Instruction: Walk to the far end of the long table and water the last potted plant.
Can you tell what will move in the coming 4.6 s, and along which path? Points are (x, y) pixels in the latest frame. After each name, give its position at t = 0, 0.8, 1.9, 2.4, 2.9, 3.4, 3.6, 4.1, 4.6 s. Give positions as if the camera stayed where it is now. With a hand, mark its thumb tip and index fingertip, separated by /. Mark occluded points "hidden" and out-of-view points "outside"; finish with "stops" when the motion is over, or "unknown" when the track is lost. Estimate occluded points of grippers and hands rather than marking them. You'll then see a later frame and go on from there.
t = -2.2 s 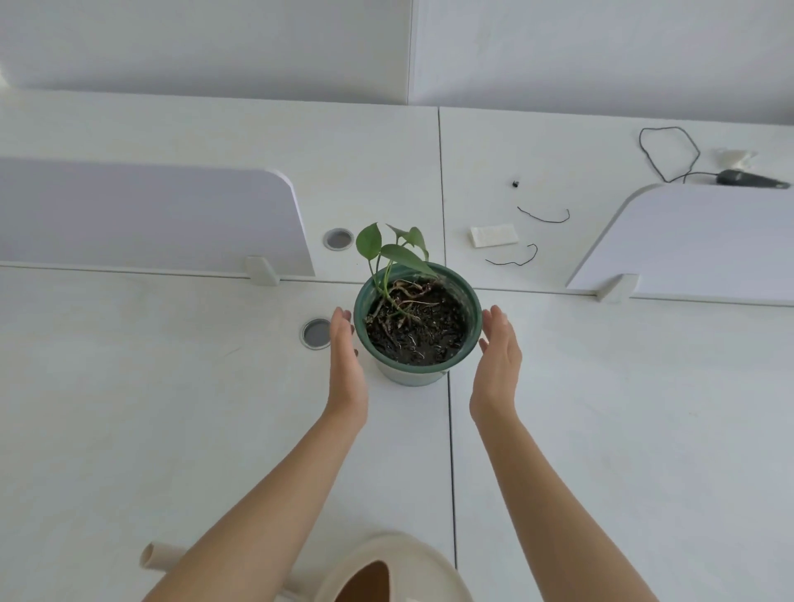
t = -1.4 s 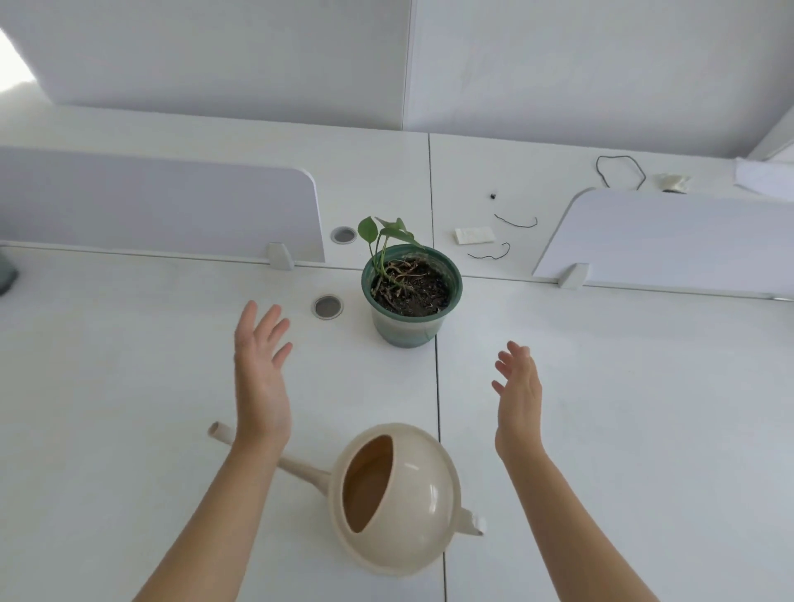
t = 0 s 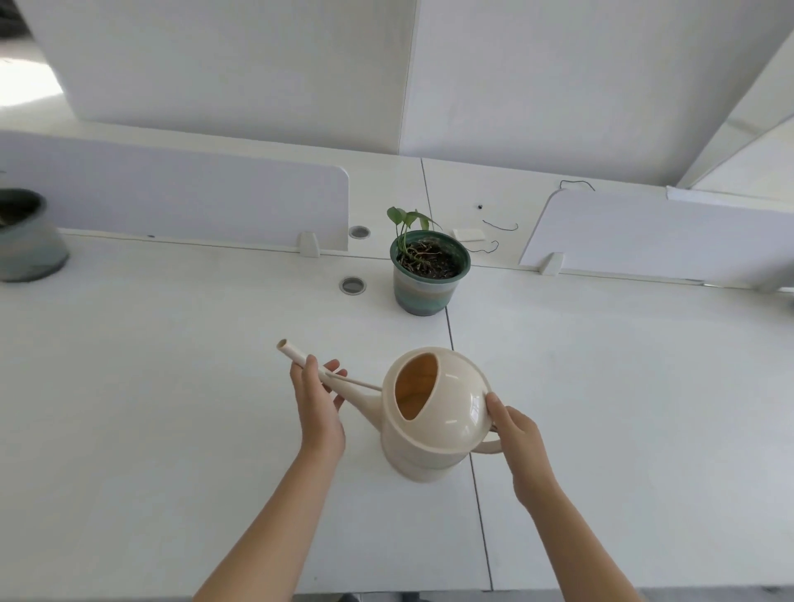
cream watering can: (431, 413) (276, 549) (2, 433) outside outside (1, 295) (5, 296) (22, 299) (20, 276)
left hand: (311, 357)/(314, 346) outside outside outside outside outside outside outside outside
right hand: (486, 393)/(475, 424) (316, 519)/(316, 550) outside outside outside outside outside outside outside

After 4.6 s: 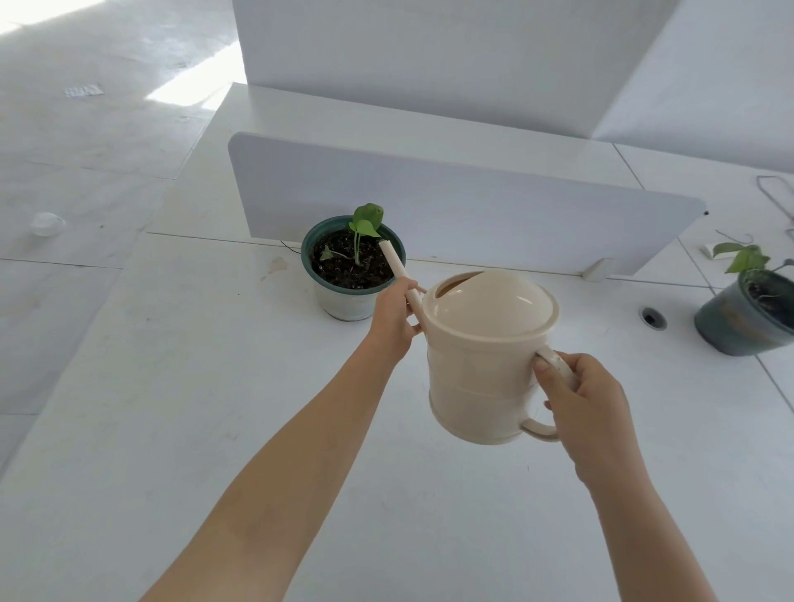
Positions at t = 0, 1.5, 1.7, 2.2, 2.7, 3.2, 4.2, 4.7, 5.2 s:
cream watering can: (486, 355) (477, 468) (450, 472) (394, 471) stops
left hand: (417, 291)/(419, 292) (386, 394)/(390, 382) (354, 409)/(355, 392) (287, 434)/(281, 415) (253, 450)/(245, 421) (310, 268)/(294, 255) (320, 255)/(306, 251) (311, 270)/(297, 264) (236, 381)/(267, 357)
right hand: (542, 353)/(541, 360) (533, 511)/(528, 514) (506, 513)/(503, 514) (448, 500)/(443, 492) (468, 436)/(456, 409) (413, 296)/(411, 268) (393, 267)/(389, 249) (398, 260)/(405, 248) (447, 343)/(438, 326)

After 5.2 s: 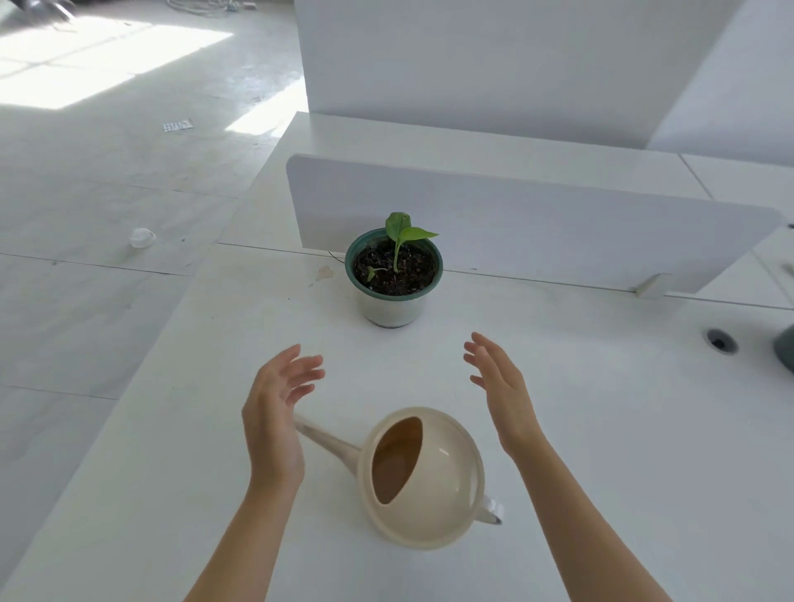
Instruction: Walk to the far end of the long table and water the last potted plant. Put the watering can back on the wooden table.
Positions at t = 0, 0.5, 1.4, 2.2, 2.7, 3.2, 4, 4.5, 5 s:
cream watering can: (419, 477) (418, 470) (459, 486) outside hidden hidden hidden hidden hidden
left hand: (276, 369)/(303, 349) (256, 442)/(273, 425) (332, 395)/(338, 372) outside unknown
right hand: (474, 348)/(467, 332) (480, 474)/(461, 476) (525, 536)/(512, 509) unknown

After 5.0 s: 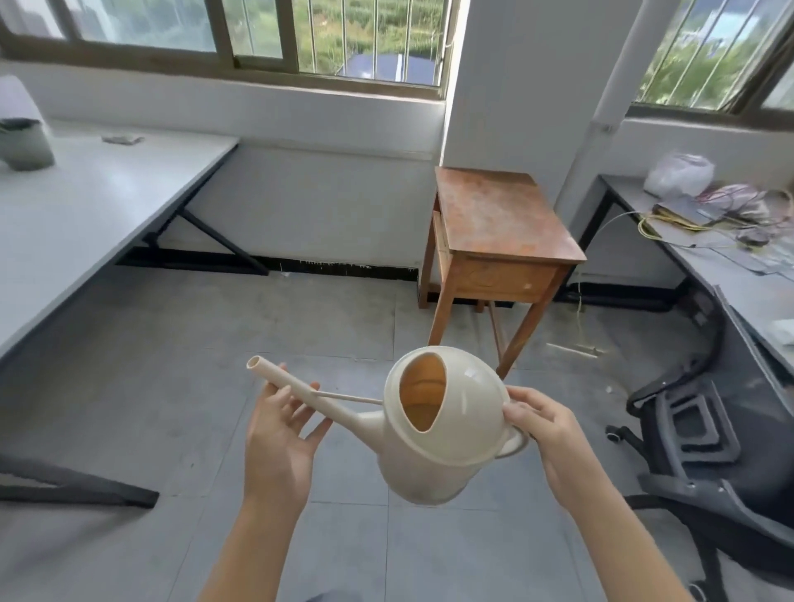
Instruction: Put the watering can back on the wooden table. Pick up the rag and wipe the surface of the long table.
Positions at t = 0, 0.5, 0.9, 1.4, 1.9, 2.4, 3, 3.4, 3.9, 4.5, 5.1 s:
cream watering can: (442, 423) (450, 317) (460, 284) (480, 239) (496, 214) (489, 199) (486, 201) (484, 191) (484, 191) hidden hidden
left hand: (291, 385)/(294, 361) (357, 234)/(358, 219) (386, 199)/(386, 190) (439, 170)/(440, 160) (467, 155)/(469, 149) (464, 144)/(466, 138) (457, 149)/(450, 151) (427, 172)/(434, 167) (382, 285)/(389, 277) (300, 328)/(306, 317) (245, 240)/(251, 234)
right hand: (496, 410)/(482, 393) (474, 251)/(471, 255) (481, 219)/(479, 217) (519, 173)/(512, 177) (530, 159)/(526, 157) (519, 150)/(516, 148) (519, 148)/(517, 151) (487, 158)/(484, 159) (428, 240)/(421, 240) (347, 283)/(336, 280) (287, 218)/(282, 219)

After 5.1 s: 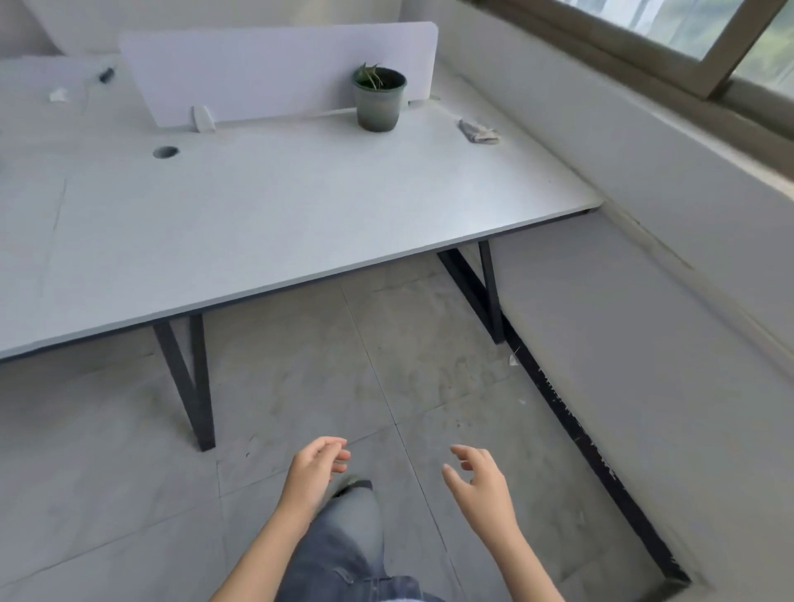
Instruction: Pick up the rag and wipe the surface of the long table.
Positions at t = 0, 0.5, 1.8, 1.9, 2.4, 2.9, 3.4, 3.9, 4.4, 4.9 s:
gray-white rag: (478, 130) (478, 130) (478, 130) (476, 125) (440, 125) (409, 142) (354, 136) (369, 152) (420, 132) (401, 169)
left hand: (337, 444)/(351, 446) (399, 238)/(410, 239) (384, 192)/(367, 189) (387, 190)/(373, 200) (384, 192)/(368, 202) (383, 191)/(366, 197) (383, 192)/(364, 189) (383, 192)/(364, 188) (384, 193)/(365, 192) (388, 191)/(372, 201)
right hand: (446, 462)/(448, 442) (482, 266)/(484, 260) (473, 126)/(474, 121) (469, 127)/(471, 120) (430, 124)/(427, 116) (410, 144)/(395, 137) (356, 131)/(338, 126) (370, 155)/(357, 161) (413, 130)/(406, 123) (405, 171)/(390, 171)

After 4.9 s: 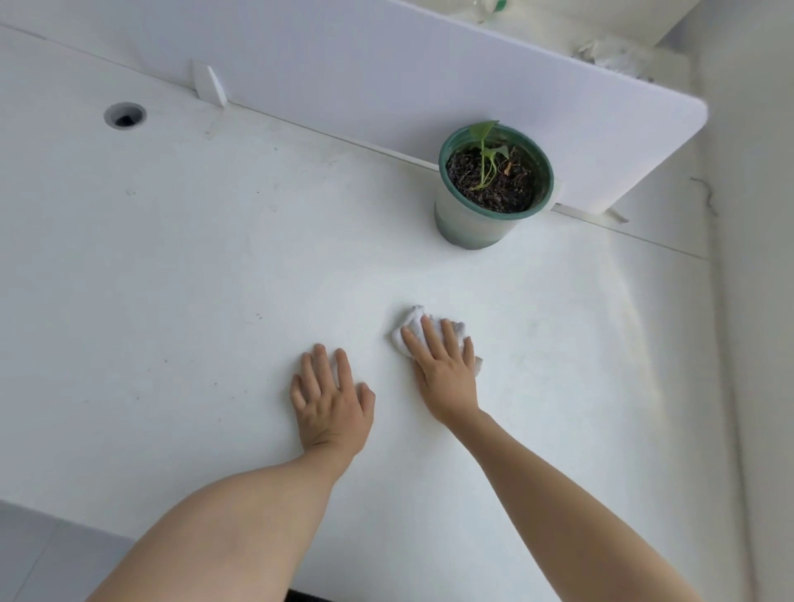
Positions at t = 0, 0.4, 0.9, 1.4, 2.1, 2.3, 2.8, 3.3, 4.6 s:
gray-white rag: (433, 338) (434, 416) (518, 506) (381, 549) outside outside outside outside outside
left hand: (358, 390)/(337, 371) (357, 389)/(340, 366) (311, 441)/(319, 424) outside/(192, 590) outside outside outside outside outside
right hand: (419, 364)/(405, 338) (450, 444)/(426, 411) (528, 504)/(518, 481) (395, 535)/(380, 515) outside outside outside outside outside

